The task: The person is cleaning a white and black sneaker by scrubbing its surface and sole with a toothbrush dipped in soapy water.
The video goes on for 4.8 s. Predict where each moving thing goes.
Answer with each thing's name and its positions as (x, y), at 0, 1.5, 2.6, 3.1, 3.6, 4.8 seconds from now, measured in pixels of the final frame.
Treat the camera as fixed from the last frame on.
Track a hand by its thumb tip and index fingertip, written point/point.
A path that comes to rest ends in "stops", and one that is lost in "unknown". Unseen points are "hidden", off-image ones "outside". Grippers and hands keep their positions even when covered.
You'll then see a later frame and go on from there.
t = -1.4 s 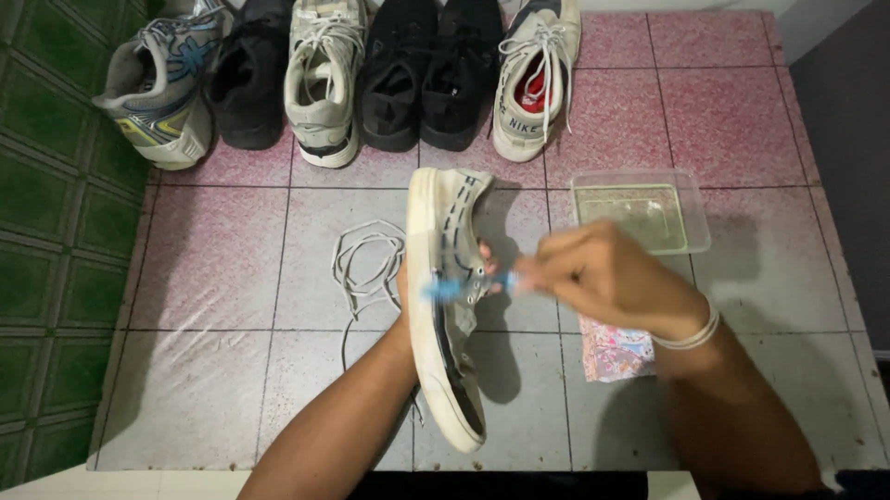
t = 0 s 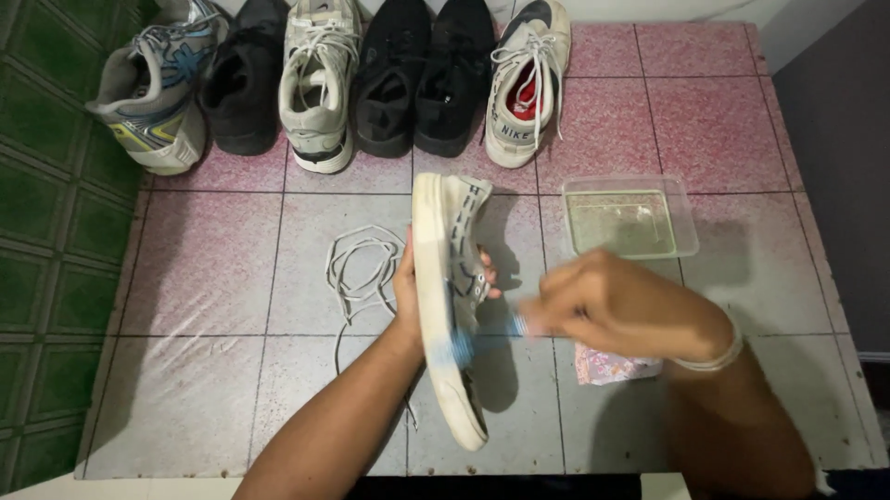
white and black unlaced sneaker: (448, 306) (415, 265) (510, 324) (500, 297) (483, 294) (460, 304)
blue toothbrush: (509, 329) (501, 292) (648, 166) (600, 137) (537, 230) (524, 288)
left hand: (408, 226)/(481, 243) (332, 245)/(405, 205) (462, 329)/(454, 204) (486, 305)/(494, 248) (470, 209)/(478, 226) (398, 227)/(427, 231)
right hand: (537, 325)/(518, 338) (512, 384)/(502, 297) (609, 235)/(584, 207) (583, 210)/(572, 159) (508, 259)/(502, 227) (536, 283)/(536, 280)

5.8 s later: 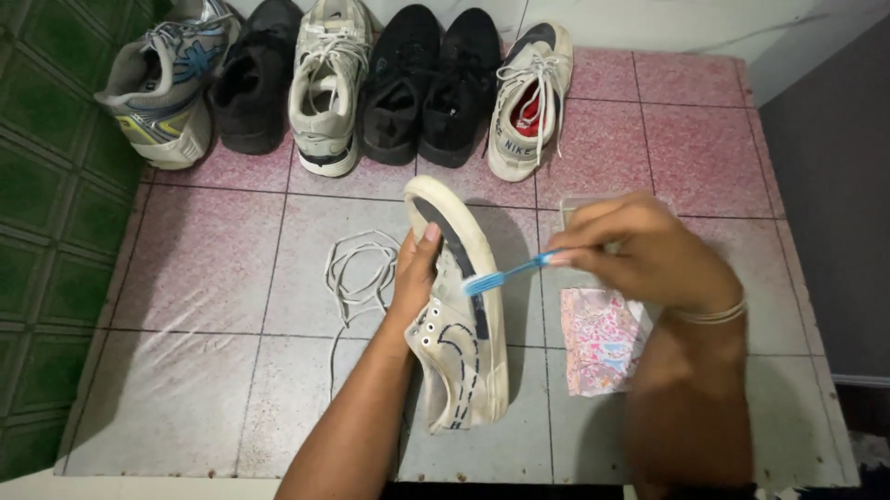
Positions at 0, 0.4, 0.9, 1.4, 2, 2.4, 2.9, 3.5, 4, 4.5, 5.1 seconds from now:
white and black unlaced sneaker: (460, 306) (459, 305) (458, 308) (457, 308) (455, 308) (456, 307) (454, 308) (432, 311) (438, 312) (442, 313) (468, 298)
blue toothbrush: (528, 267) (532, 265) (531, 256) (533, 256) (525, 286) (523, 238) (532, 242) (506, 300) (506, 318) (512, 327) (539, 257)
left hand: (433, 227)/(444, 207) (428, 232)/(439, 208) (427, 233)/(441, 210) (430, 235)/(442, 210) (422, 240)/(435, 218) (424, 243)/(437, 217) (427, 241)/(446, 226) (400, 236)/(445, 233) (402, 233)/(442, 232) (406, 229)/(446, 235) (431, 216)/(439, 210)
right hand: (555, 263)/(542, 260) (543, 253)/(540, 268) (555, 248)/(551, 259) (556, 252)/(559, 266) (544, 281)/(533, 282) (551, 240)/(541, 244) (564, 247)/(556, 258) (522, 291)/(509, 291) (523, 304)/(502, 316) (527, 314)/(519, 321) (562, 266)/(556, 253)

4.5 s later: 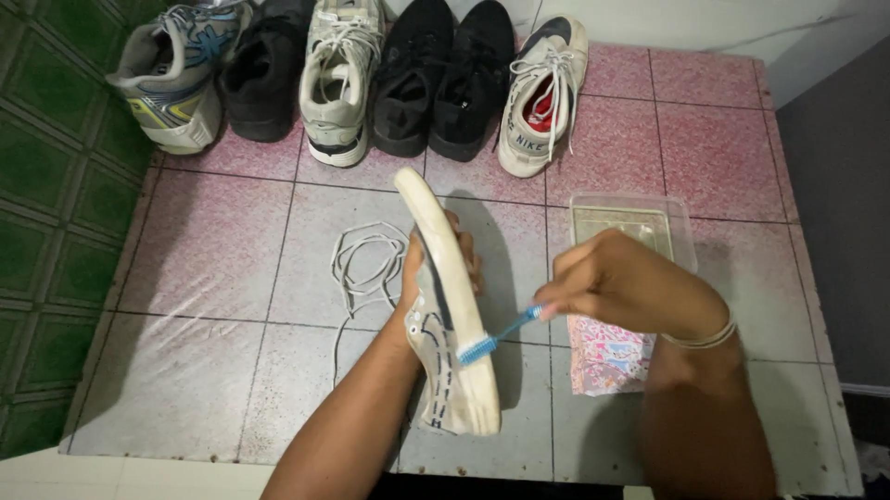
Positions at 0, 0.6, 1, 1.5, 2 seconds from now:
white and black unlaced sneaker: (449, 306) (475, 291) (477, 298) (474, 279) (468, 279)
blue toothbrush: (520, 322) (550, 251) (545, 248) (531, 242) (527, 250)
left hand: (416, 220)/(455, 227) (441, 208)/(449, 202) (452, 214)/(457, 209) (453, 197)/(454, 194) (441, 196)/(449, 189)
right hand: (537, 309)/(528, 316) (574, 261)/(568, 248) (574, 247)/(584, 269) (567, 247)/(544, 245) (542, 261)/(537, 257)

